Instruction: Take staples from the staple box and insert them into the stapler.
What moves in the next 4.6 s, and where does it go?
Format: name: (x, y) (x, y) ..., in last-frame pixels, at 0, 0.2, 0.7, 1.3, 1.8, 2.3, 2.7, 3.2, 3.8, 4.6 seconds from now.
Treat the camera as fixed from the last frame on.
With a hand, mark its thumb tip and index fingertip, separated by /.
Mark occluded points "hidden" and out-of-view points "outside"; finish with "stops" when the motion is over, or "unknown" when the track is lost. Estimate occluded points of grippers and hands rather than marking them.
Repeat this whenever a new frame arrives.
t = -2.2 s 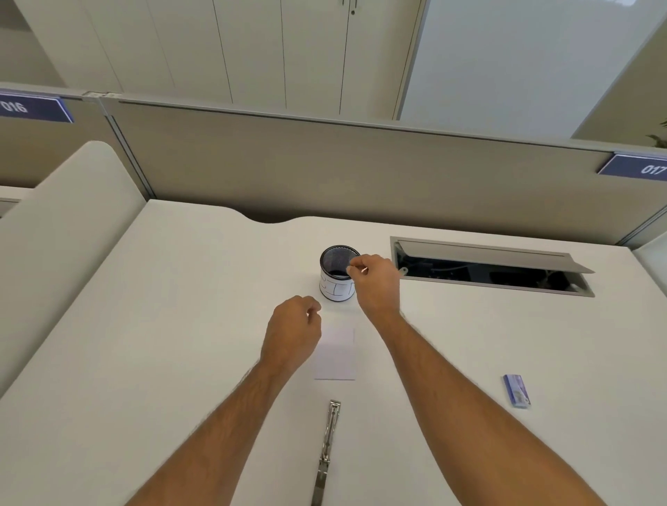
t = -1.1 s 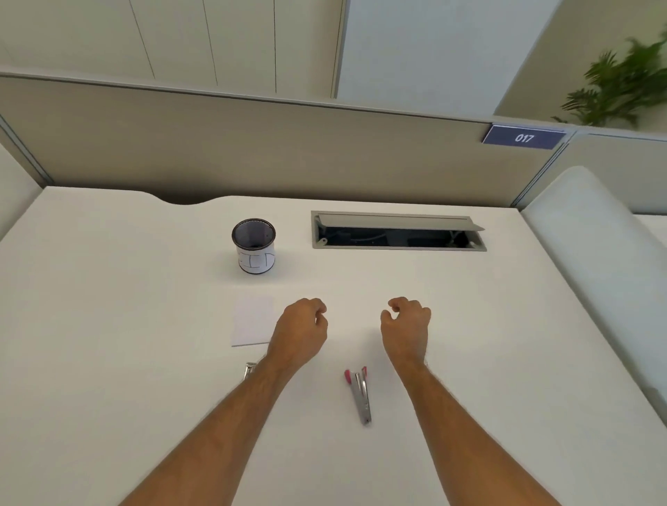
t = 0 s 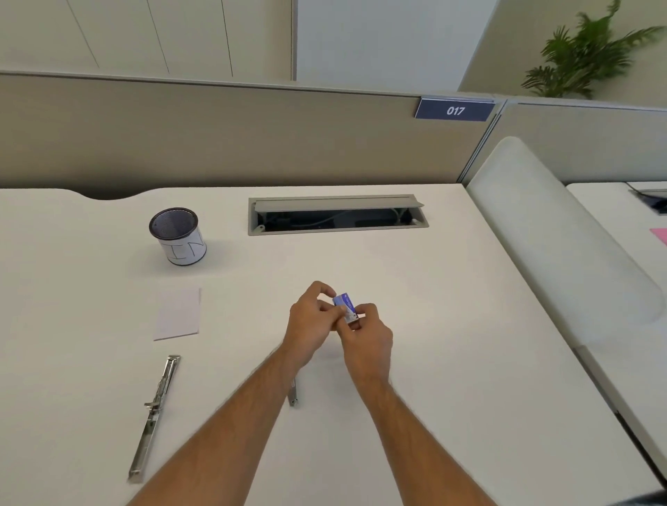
small blue staple box: (346, 308) (345, 312) (328, 318) (319, 314) (315, 313) (312, 310) (311, 308) (309, 310) (308, 308) (305, 304)
short strip of staples: hidden hidden hidden hidden hidden hidden hidden hidden (365, 314) (346, 321)
left hand: (342, 310)/(337, 299) (347, 316)/(337, 306) (327, 318)/(321, 311) (318, 309)/(312, 303) (313, 309)/(306, 303) (311, 305)/(305, 300) (312, 306)/(304, 299) (310, 308)/(304, 304) (306, 305)/(299, 290) (306, 299)/(300, 292)
right hand: (341, 312)/(350, 315) (343, 319)/(350, 317) (332, 333)/(335, 334) (335, 337)/(342, 320) (345, 339)/(339, 337) (339, 329)/(333, 331) (342, 323)/(334, 328) (338, 328)/(340, 341) (366, 317)/(364, 307) (334, 322)/(335, 315)

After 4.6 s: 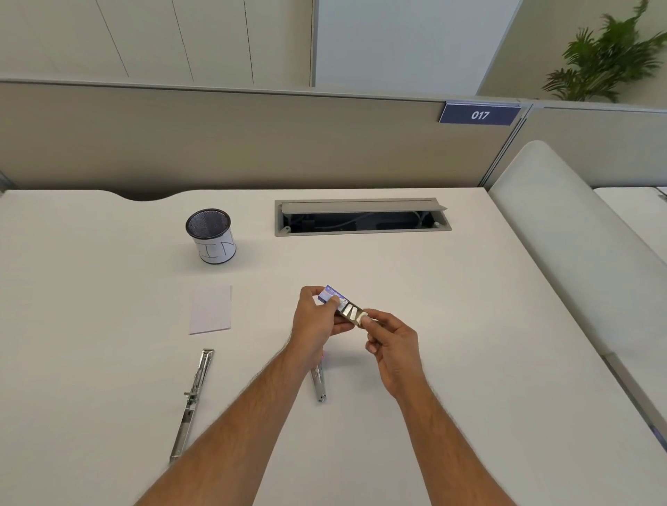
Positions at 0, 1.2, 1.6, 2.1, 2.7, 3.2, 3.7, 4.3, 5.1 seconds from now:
small blue staple box: (337, 302) (336, 300) (336, 300) (341, 303) (352, 307) (381, 304) stops
short strip of staples: (374, 320) hidden hidden hidden hidden hidden hidden (321, 330) (244, 348)
left hand: (334, 298)/(329, 290) (333, 299)/(324, 291) (334, 299)/(327, 291) (340, 302)/(334, 295) (353, 310)/(352, 295) (343, 305)/(341, 299) (308, 316)/(312, 311) (301, 332)/(295, 331) (212, 347)/(216, 360)
right hand: (363, 321)/(363, 314) (363, 314)/(368, 312) (364, 315)/(364, 308) (362, 315)/(363, 312) (356, 318)/(361, 310) (378, 312)/(384, 318) (369, 312)/(383, 312) (333, 310)/(321, 314) (213, 362)/(211, 341)

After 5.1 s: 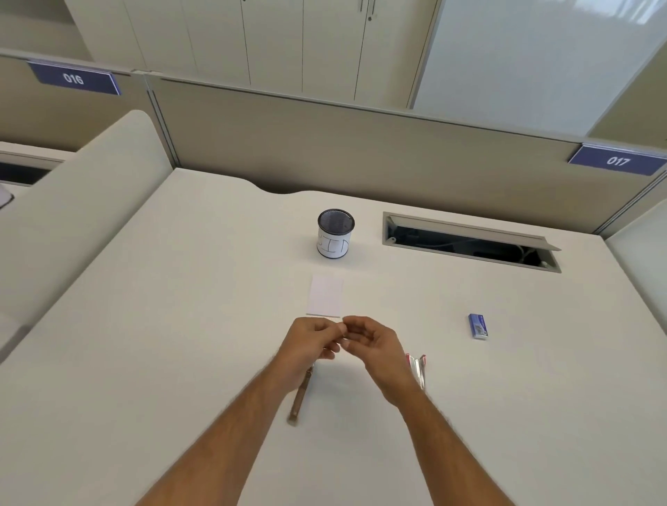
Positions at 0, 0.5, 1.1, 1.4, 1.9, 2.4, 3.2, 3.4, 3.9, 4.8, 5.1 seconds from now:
silver metal stapler: (305, 383) (305, 383) (306, 378) (307, 379) (307, 380) (309, 378) (312, 378) (312, 378) (314, 377) (319, 358) (339, 338)
short strip of staples: (365, 336) (318, 334) hidden hidden hidden hidden hidden hidden hidden hidden hidden
left hand: (343, 327)/(345, 340) (318, 338)/(322, 352) (307, 382)/(299, 381) (306, 379)/(301, 379) (308, 382)/(303, 382) (308, 379)/(303, 380) (310, 375)/(307, 378) (311, 374)/(306, 378) (312, 378)/(308, 379) (317, 371)/(312, 369) (326, 367)/(323, 362)
right hand: (344, 341)/(343, 322) (318, 347)/(319, 341) (312, 361)/(313, 354) (312, 363)/(315, 357) (324, 367)/(316, 359) (327, 366)/(313, 361) (311, 366)/(311, 360) (318, 363)/(315, 363) (327, 352)/(328, 365) (326, 344)/(322, 345) (337, 338)/(333, 329)

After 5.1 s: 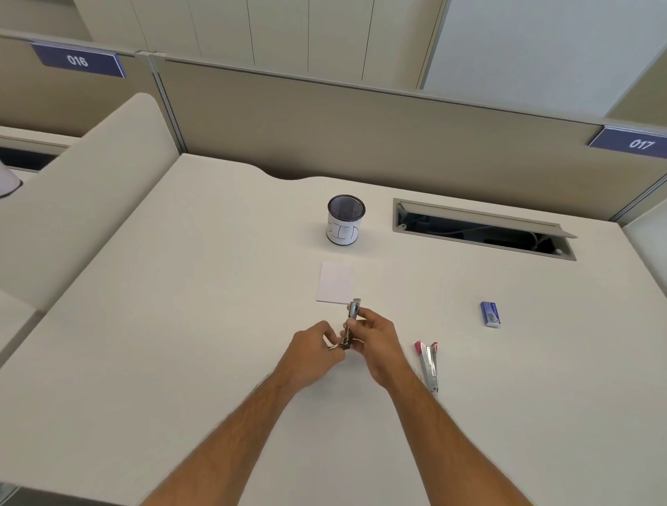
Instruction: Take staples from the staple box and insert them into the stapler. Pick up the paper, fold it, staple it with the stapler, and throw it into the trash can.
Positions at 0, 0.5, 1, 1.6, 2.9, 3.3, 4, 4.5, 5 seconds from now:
silver metal stapler: (350, 324) (352, 322) (338, 332) (338, 335) (328, 340) (328, 349) stops
small pale paper sheet: (336, 282) (336, 282) (336, 282) (336, 282) (336, 282) (336, 282) (334, 282) (340, 277) (366, 280)
left hand: (338, 353)/(335, 348) (330, 329)/(331, 305) (330, 341)/(334, 320) (327, 343)/(332, 330) (289, 323)/(304, 325) (279, 315)/(294, 318) (290, 294)/(303, 295) (298, 308)/(315, 279) (353, 279)/(353, 284)
right hand: (349, 325)/(345, 316) (344, 329)/(342, 317) (347, 337)/(339, 319) (348, 340)/(338, 335) (322, 342)/(332, 348) (337, 302)/(353, 319) (330, 283)/(356, 273) (346, 283)/(350, 284) (375, 299)/(363, 291)

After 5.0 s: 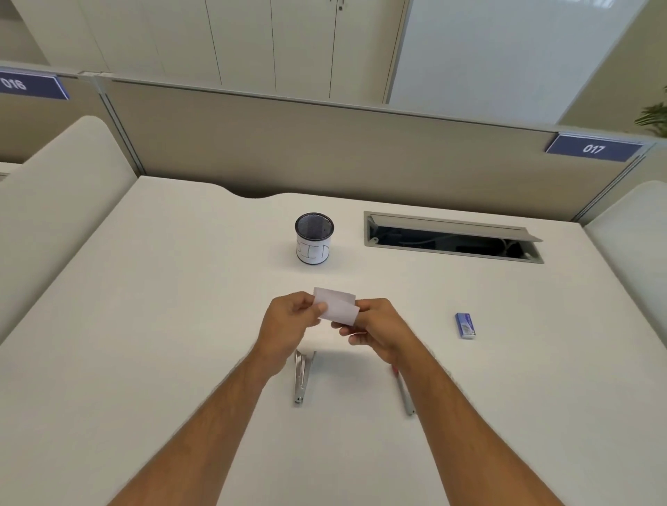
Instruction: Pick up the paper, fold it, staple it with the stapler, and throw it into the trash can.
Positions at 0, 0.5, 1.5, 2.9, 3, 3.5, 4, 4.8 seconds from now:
silver metal stapler: (302, 377) (302, 377) (302, 377) (302, 377) (302, 377) (302, 377) (302, 376) (312, 344)
small pale paper sheet: (336, 306) (347, 315) (355, 316) (354, 314) (353, 315) (336, 329) (277, 322) (279, 322)
left hand: (322, 305)/(322, 310) (330, 314)/(328, 311) (340, 312)/(335, 307) (350, 327)/(332, 327) (341, 326)/(332, 331) (322, 325)/(323, 324) (267, 324)/(268, 328) (268, 319)/(270, 322)
right hand: (347, 323)/(334, 317) (359, 311)/(355, 318) (370, 310)/(370, 326) (361, 329)/(373, 321) (368, 327)/(372, 319) (361, 317)/(346, 314) (296, 354)/(316, 360) (310, 335)/(308, 345)

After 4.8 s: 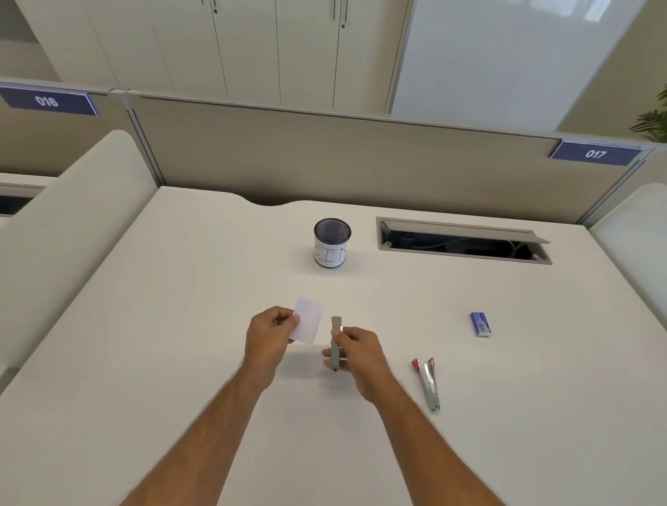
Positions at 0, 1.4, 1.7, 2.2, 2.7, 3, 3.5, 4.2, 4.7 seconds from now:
silver metal stapler: (336, 342) (378, 340) (376, 340) (377, 335) (372, 334) (349, 344) (326, 358) (327, 365) (327, 365)
small pale paper sheet: (306, 320) (360, 328) (360, 328) (352, 326) (333, 313) (319, 305) (305, 304) (330, 293) (361, 285)
left hand: (294, 317)/(297, 320) (354, 312)/(358, 329) (360, 318)/(361, 334) (339, 328)/(352, 327) (320, 318)/(328, 313) (307, 311)/(311, 306) (295, 309)/(299, 305) (328, 291)/(329, 300) (347, 283)/(350, 275)
right hand: (334, 332)/(332, 342) (362, 328)/(367, 341) (362, 330)/(368, 342) (364, 321)/(360, 335) (365, 331)/(360, 327) (346, 347)/(352, 353) (323, 356)/(335, 353) (337, 275)/(330, 301) (369, 287)/(361, 287)

